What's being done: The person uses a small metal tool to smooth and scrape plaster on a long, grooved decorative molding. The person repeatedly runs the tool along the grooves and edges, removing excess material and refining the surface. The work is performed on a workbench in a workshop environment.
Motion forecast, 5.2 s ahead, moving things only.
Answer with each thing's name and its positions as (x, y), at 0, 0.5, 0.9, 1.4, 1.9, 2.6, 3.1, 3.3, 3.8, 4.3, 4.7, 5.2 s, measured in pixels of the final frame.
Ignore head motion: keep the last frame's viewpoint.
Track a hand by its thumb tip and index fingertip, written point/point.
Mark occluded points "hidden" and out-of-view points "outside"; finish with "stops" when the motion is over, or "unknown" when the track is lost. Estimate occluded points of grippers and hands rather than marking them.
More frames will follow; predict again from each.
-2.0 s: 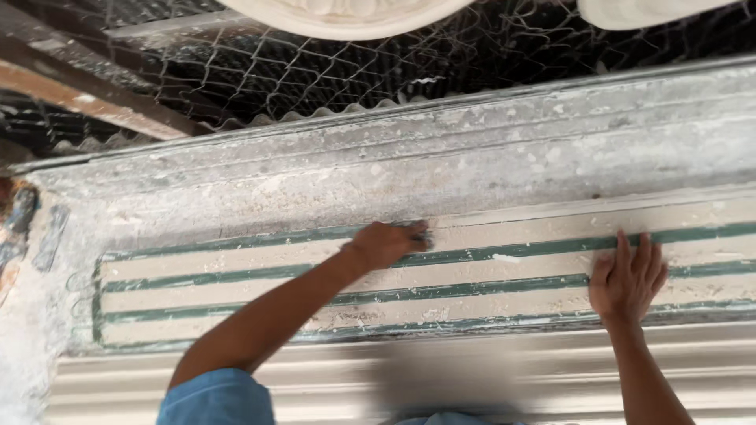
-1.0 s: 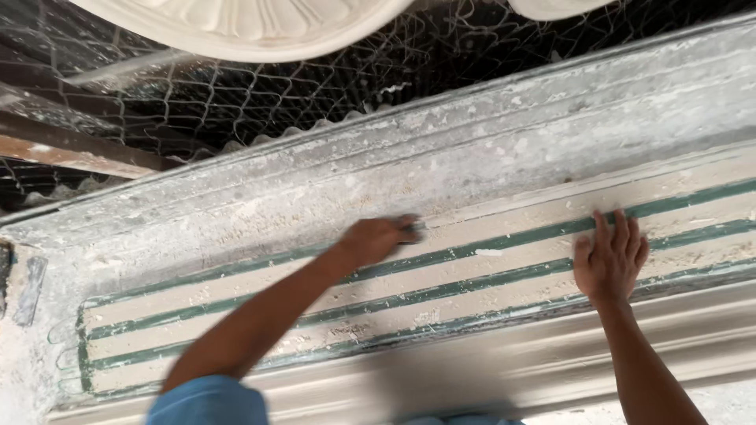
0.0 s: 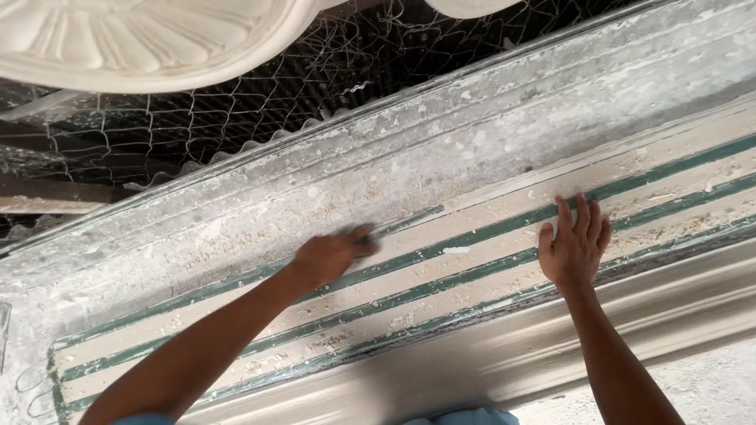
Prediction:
small metal scraper tool: (360, 240) (379, 232) (429, 205) (425, 214) (419, 220) (490, 195) (456, 210) (499, 199) (475, 187) (527, 178) (485, 320) (577, 321)
left hand: (366, 249)/(390, 243) (382, 244)/(403, 237) (427, 221)/(434, 212) (415, 227)/(438, 213) (410, 235)/(443, 214) (496, 208)/(492, 192) (460, 225)/(469, 213) (480, 211)/(513, 204) (455, 201)/(485, 195) (521, 190)/(541, 181) (498, 333)/(481, 303) (592, 312)/(551, 293)
right hand: (547, 224)/(562, 197) (546, 224)/(558, 199) (535, 224)/(546, 198) (580, 211)/(587, 179) (622, 185)/(624, 158) (621, 187)/(624, 160) (623, 187)/(622, 161) (630, 186)/(627, 159) (625, 185)/(623, 159) (624, 178)/(623, 152) (619, 170)/(616, 143) (653, 173)/(638, 169)

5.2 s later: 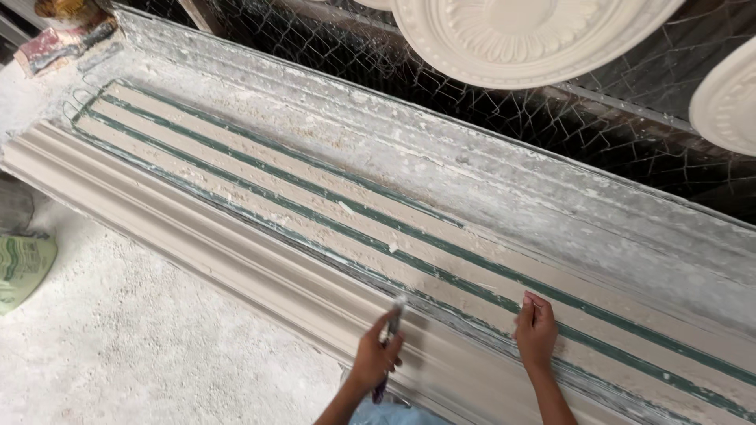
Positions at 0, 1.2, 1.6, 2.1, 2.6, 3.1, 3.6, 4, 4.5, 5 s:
small metal scraper tool: (389, 336) (453, 235) (445, 236) (484, 252) (338, 329) (417, 391) (414, 242) (466, 247) (487, 272) (470, 250)
left hand: (401, 335)/(393, 309) (432, 233)/(455, 247) (440, 244)/(452, 241) (476, 260)/(489, 260) (341, 345)/(339, 315) (426, 407)/(418, 375) (404, 258)/(423, 248) (454, 253)/(471, 262) (481, 279)/(498, 283) (450, 248)/(477, 259)
right hand: (525, 301)/(523, 297) (591, 329)/(607, 317) (589, 331)/(608, 321) (588, 333)/(606, 321) (520, 254)/(525, 255) (511, 313)/(513, 310) (615, 335)/(630, 322) (618, 345)/(629, 329) stops

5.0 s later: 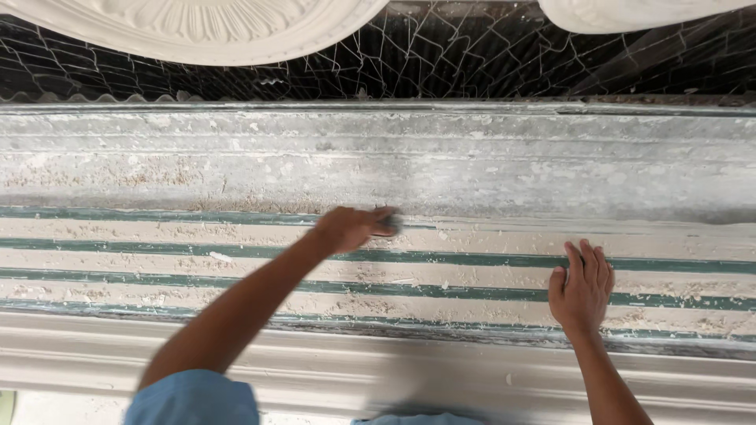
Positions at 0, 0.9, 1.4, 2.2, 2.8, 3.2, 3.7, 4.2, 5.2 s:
small metal scraper tool: (385, 222) (388, 221) (414, 224) (466, 233) (489, 227) (502, 223) (522, 230) (538, 230) (535, 220)
left hand: (363, 229)/(396, 229) (369, 226)/(394, 233) (393, 229)/(425, 235) (445, 243)/(467, 247) (461, 228)/(496, 236) (478, 228)/(504, 236) (501, 239)/(524, 240) (523, 239)/(539, 242) (514, 228)/(545, 230)
right hand: (560, 268)/(567, 245) (559, 269)/(568, 246) (559, 269)/(568, 246) (555, 270)/(565, 247) (557, 267)/(565, 245) (555, 268)/(564, 247) (560, 269)/(572, 249) (550, 268)/(571, 250) (723, 273)/(736, 250)

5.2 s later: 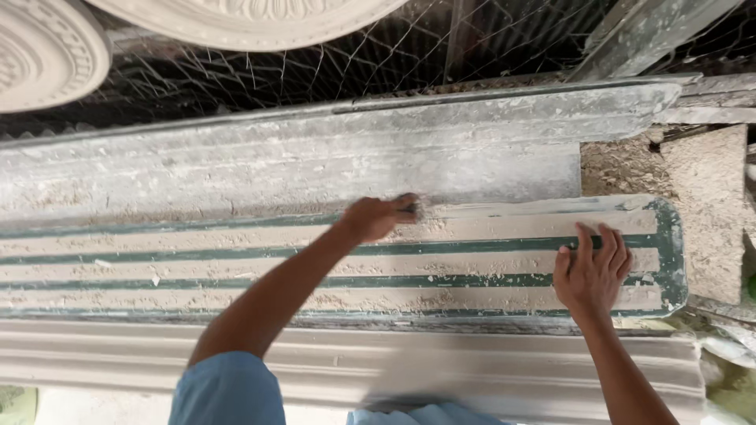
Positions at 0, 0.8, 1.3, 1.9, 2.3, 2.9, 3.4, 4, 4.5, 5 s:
small metal scraper tool: (405, 209) (350, 222) (340, 224) (444, 220) (417, 219) (426, 218) (482, 216) (464, 215) (494, 212) (535, 211)
left hand: (385, 218)/(415, 218) (339, 231)/(368, 227) (331, 237)/(355, 232) (437, 234)/(456, 223) (389, 227)/(424, 230) (403, 227)/(434, 229) (464, 226)/(489, 230) (442, 224)/(471, 228) (484, 220)/(508, 224) (513, 216)/(539, 221)
right hand: (566, 249)/(581, 225) (556, 251)/(574, 228) (551, 251)/(571, 229) (551, 251)/(571, 229) (552, 253)/(578, 229) (556, 252)/(588, 228) (565, 252)/(595, 229) (550, 251)/(564, 242) (543, 251)/(557, 241) (545, 251)/(557, 243)

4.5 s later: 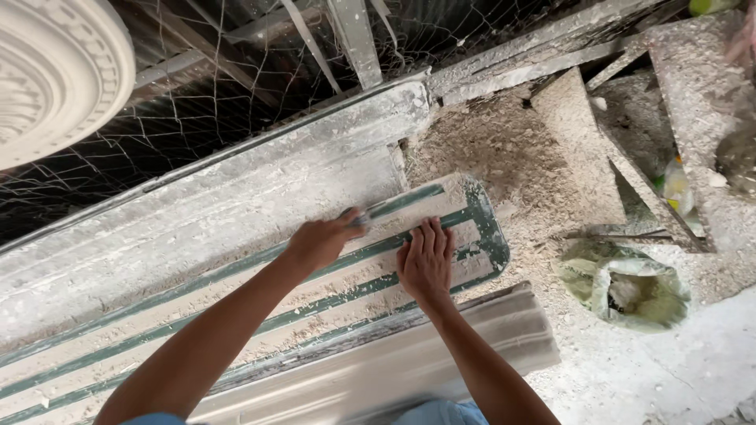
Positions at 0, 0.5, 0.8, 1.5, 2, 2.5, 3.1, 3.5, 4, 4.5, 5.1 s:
small metal scraper tool: (356, 221) (396, 206) (442, 183) (421, 193) (312, 228) (423, 168) (148, 298) (192, 285) (109, 348) outside outside
left hand: (348, 231)/(373, 227) (377, 217)/(403, 213) (428, 195)/(446, 190) (415, 207)/(433, 201) (316, 236)/(327, 222) (424, 179)/(417, 182) (191, 277)/(185, 280) (205, 259)/(206, 261) (113, 351)/(111, 343) outside outside
right hand: (407, 242)/(418, 229) (409, 241)/(419, 230) (410, 244)/(420, 230) (412, 238)/(420, 227) (411, 240)/(419, 232) (415, 241)/(424, 231) (413, 231)/(421, 220) (426, 217)/(432, 204) (334, 293)/(345, 278) (77, 393)/(96, 386) outside

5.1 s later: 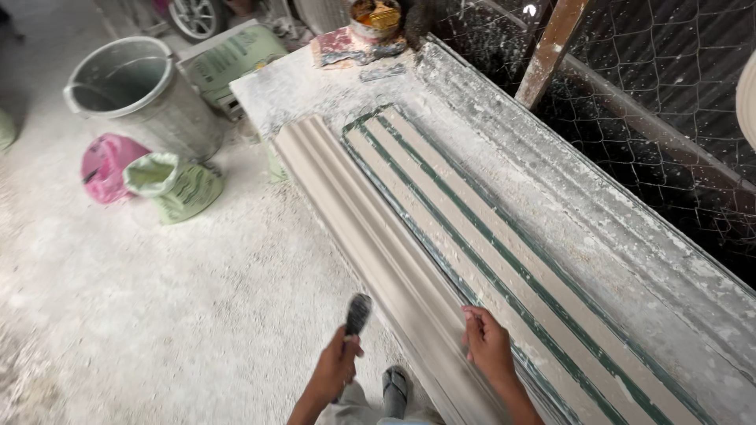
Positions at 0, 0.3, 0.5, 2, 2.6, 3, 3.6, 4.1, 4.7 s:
small metal scraper tool: (356, 320) (377, 262) (375, 231) (392, 127) (373, 132) (391, 127) (392, 121) (276, 202) (285, 193)
long green grooved mold filled with plaster: (614, 372) (614, 372) (614, 372) (702, 420) (646, 382) (675, 390) (524, 268) stops
left hand: (356, 339)/(358, 338) (374, 277)/(378, 270) (370, 244)/(373, 233) (397, 135)/(378, 132) (377, 139)/(360, 140) (395, 136)/(379, 137) (398, 131)/(381, 128) (282, 197)/(282, 211) (294, 189)/(295, 193)
right hand: (469, 319)/(463, 314) (490, 327)/(481, 333) (471, 320)/(482, 322) (556, 331)/(576, 348) (531, 340)/(543, 338) (554, 340)/(563, 341) (569, 329)/(579, 333) (464, 241)/(468, 241) (380, 198)/(378, 206)

